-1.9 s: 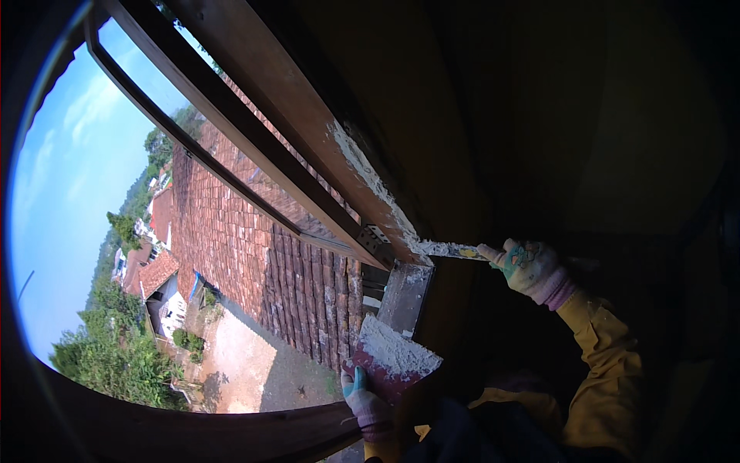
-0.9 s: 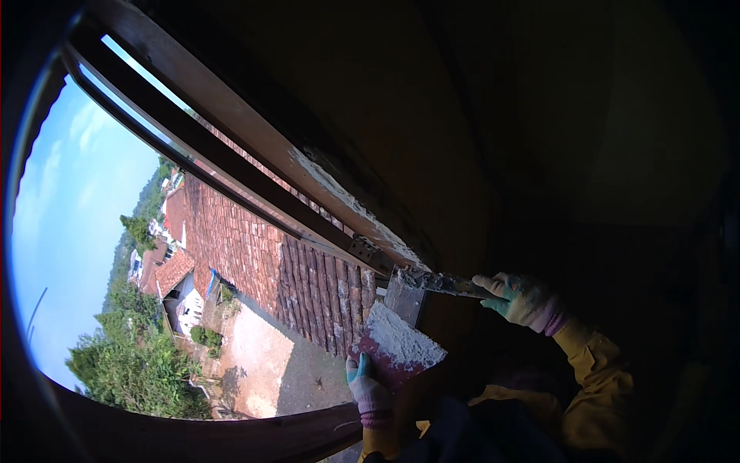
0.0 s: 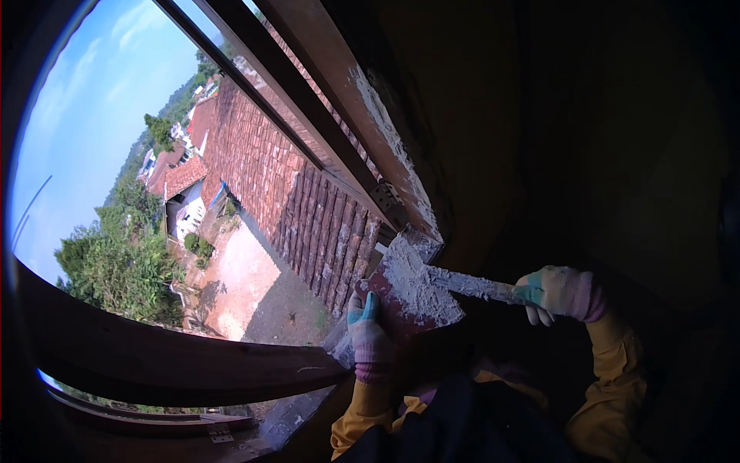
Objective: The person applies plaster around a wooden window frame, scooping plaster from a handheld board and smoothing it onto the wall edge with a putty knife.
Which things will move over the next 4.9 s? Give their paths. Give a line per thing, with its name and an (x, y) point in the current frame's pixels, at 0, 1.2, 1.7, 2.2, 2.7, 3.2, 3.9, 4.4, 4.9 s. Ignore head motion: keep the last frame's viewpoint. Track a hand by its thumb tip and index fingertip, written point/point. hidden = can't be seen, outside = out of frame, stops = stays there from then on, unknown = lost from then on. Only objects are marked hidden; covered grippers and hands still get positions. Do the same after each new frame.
red plaster board: (412, 289) (409, 283) (407, 274) (415, 261) (424, 258) (412, 265) (408, 279) (418, 269) (422, 263)
long narrow putty knife: (488, 289) (480, 260) (468, 251) (462, 240) (468, 249) (461, 250) (470, 274) (456, 174) (456, 196)
left hand: (370, 294)/(371, 287) (374, 295)/(370, 286) (375, 289)/(368, 283) (378, 275)/(372, 268) (384, 275)/(375, 266) (378, 278)/(371, 272) (378, 289)/(372, 281) (377, 283)/(372, 276) (378, 278)/(375, 268)
right hand: (522, 292)/(517, 302) (512, 286)/(506, 255) (495, 278)/(490, 241) (483, 268)/(485, 232) (485, 277)/(489, 244) (487, 275)/(488, 243) (494, 298)/(493, 259) (520, 211)/(500, 157) (509, 223)/(494, 176)

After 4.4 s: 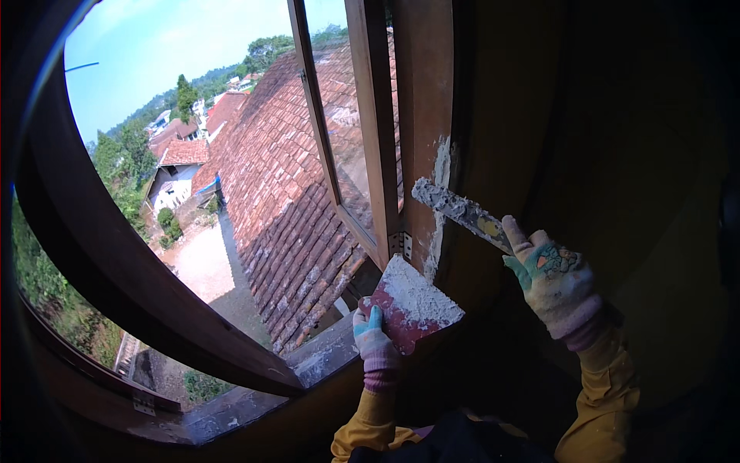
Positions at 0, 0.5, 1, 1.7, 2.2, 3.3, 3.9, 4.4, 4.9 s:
red plaster board: (413, 304) (419, 300) (423, 296) (418, 298) hidden (415, 303) (419, 314) (425, 325) (422, 328)
long narrow putty knife: (487, 228) (479, 243) (477, 268) (483, 258) (484, 242) (469, 290) (467, 306) (466, 313) (474, 325)
right hand: (518, 260)/(516, 224) (507, 269)/(507, 236) (497, 294)/(499, 266) (507, 286)/(511, 261) (509, 270)/(517, 247) (484, 313)/(486, 299) (480, 308)/(476, 311) (478, 312)/(482, 325) (489, 317)/(490, 328)

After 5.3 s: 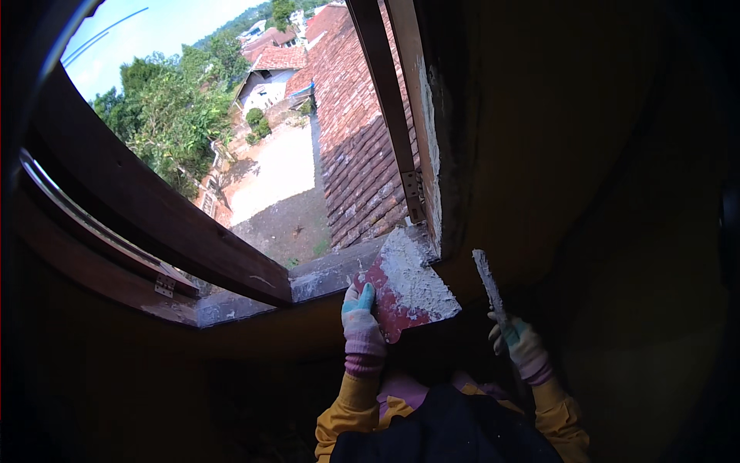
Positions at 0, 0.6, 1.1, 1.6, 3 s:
red plaster board: (406, 286) (411, 283) (410, 290) (412, 294) (383, 266)
long narrow putty knife: (494, 296) (489, 300) (477, 316) (452, 322) (463, 316)
left hand: (367, 284)/(368, 274) (376, 299)/(374, 290) (401, 316)/(379, 312) (426, 323)/(407, 316) (353, 271)/(344, 260)
right hand: (502, 323)/(494, 317) (504, 327)/(496, 322) (484, 326)/(481, 303) (459, 332)/(448, 314) (474, 328)/(456, 321)

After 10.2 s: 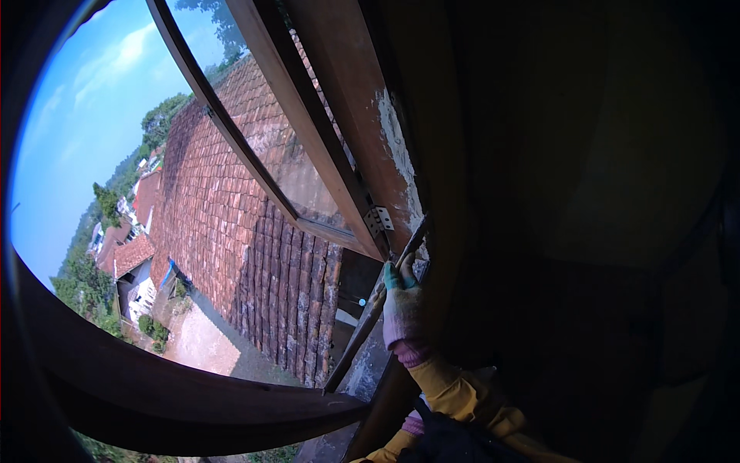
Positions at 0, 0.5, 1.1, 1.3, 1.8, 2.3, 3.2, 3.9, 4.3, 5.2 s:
red plaster board: hidden hidden (479, 377) (480, 371) (482, 369) (477, 368) (460, 326) (475, 319) (490, 313) (510, 298)
long narrow putty knife: (401, 262) (422, 252) (468, 245) (466, 240) (463, 251) (462, 246) (475, 223) (434, 202) (422, 217) (420, 214)
right hand: (391, 266)/(391, 257) (415, 277)/(422, 253) (503, 253)/(480, 244) (501, 248)/(475, 239) (490, 256)/(470, 247) (489, 255)/(470, 246) (491, 221)/(479, 209) (445, 173)/(449, 163) (441, 206)/(431, 202) (442, 193)/(446, 179)

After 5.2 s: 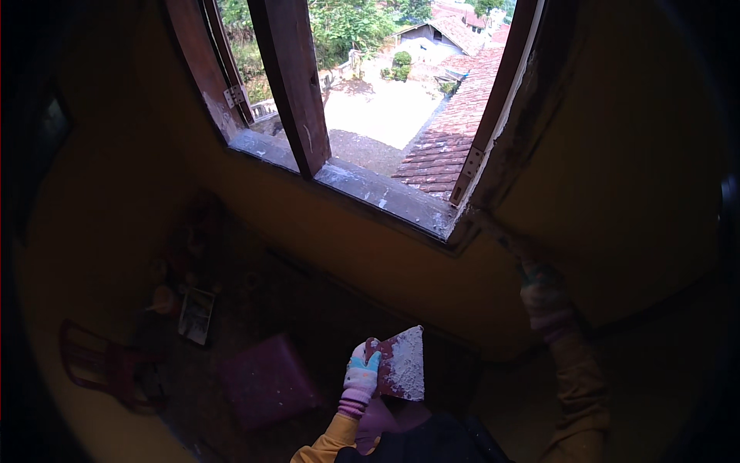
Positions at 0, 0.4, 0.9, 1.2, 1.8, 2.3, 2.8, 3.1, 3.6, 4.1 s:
red plaster board: (399, 363) (400, 367) (400, 365) (393, 364) (395, 244) (428, 217) (401, 241) (380, 275) (364, 274) (378, 249)
long narrow putty knife: (511, 247) (506, 251) (507, 245) (507, 240) (504, 277) (502, 282) (521, 251) (503, 243) (484, 279) (490, 260)
left hand: (379, 353)/(369, 344) (377, 356)/(366, 347) (379, 355)/(369, 346) (373, 355)/(362, 346) (366, 225)/(365, 217) (407, 190)/(405, 184) (377, 215)/(377, 209) (354, 254)/(352, 246) (337, 251)/(338, 245) (359, 215)/(365, 213)
right hand: (537, 275)/(557, 285) (542, 267)/(558, 277) (524, 272)/(539, 267) (538, 265)/(542, 258) (510, 306)/(511, 291) (498, 308)/(519, 289) (525, 276)/(531, 259) (514, 260)/(520, 242) (494, 304)/(505, 281) (471, 298)/(499, 276)

